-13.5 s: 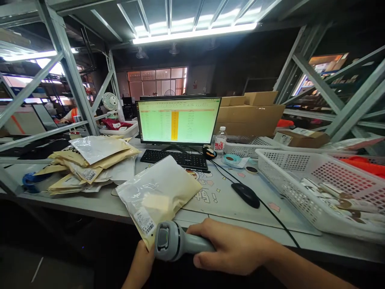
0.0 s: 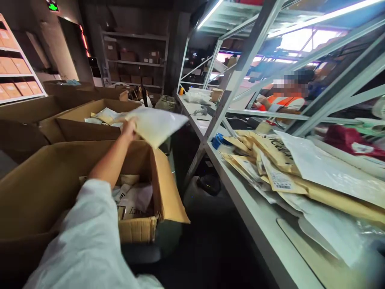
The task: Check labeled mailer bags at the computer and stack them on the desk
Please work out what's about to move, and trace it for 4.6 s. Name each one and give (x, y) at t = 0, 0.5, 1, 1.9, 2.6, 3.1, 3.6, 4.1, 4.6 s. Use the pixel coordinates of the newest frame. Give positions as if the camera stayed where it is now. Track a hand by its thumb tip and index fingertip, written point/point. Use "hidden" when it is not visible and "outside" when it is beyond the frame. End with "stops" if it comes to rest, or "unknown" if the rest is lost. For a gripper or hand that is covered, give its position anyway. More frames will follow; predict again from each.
white and yellow mailer bag: (334, 167) (334, 167) (339, 171) outside outside outside outside outside outside
left hand: (136, 115)/(142, 122) (194, 133)/(194, 133) (335, 187)/(338, 186) (305, 238)/(317, 237) outside outside outside outside outside

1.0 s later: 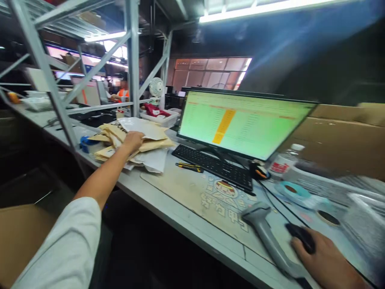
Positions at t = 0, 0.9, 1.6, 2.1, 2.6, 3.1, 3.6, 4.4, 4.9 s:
white and yellow mailer bag: (144, 129) (177, 202) (178, 199) (177, 199) (179, 195) (179, 196) (177, 198) (172, 201) (173, 200)
left hand: (145, 139)/(146, 137) (147, 175)/(151, 169) (184, 230)/(199, 223) (205, 253)/(212, 231) (204, 253)/(212, 235) (205, 253)/(212, 235) (201, 250)/(214, 236) (192, 239)/(210, 234) (194, 240)/(211, 234)
right hand: (294, 231)/(295, 224) (294, 236)/(297, 226) (292, 236)/(299, 228) (290, 236)/(297, 228) (290, 238)/(298, 228) (290, 236)/(298, 228) (295, 237)/(300, 229) (303, 239)/(301, 229) (305, 238)/(304, 229)

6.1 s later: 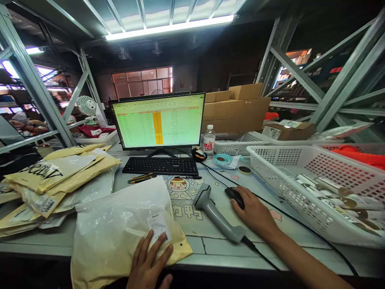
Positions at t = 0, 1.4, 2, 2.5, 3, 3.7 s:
white and yellow mailer bag: (125, 231) (131, 232) stops
left hand: (159, 264)/(170, 246) (163, 268)/(172, 244) (169, 267)/(171, 245) stops

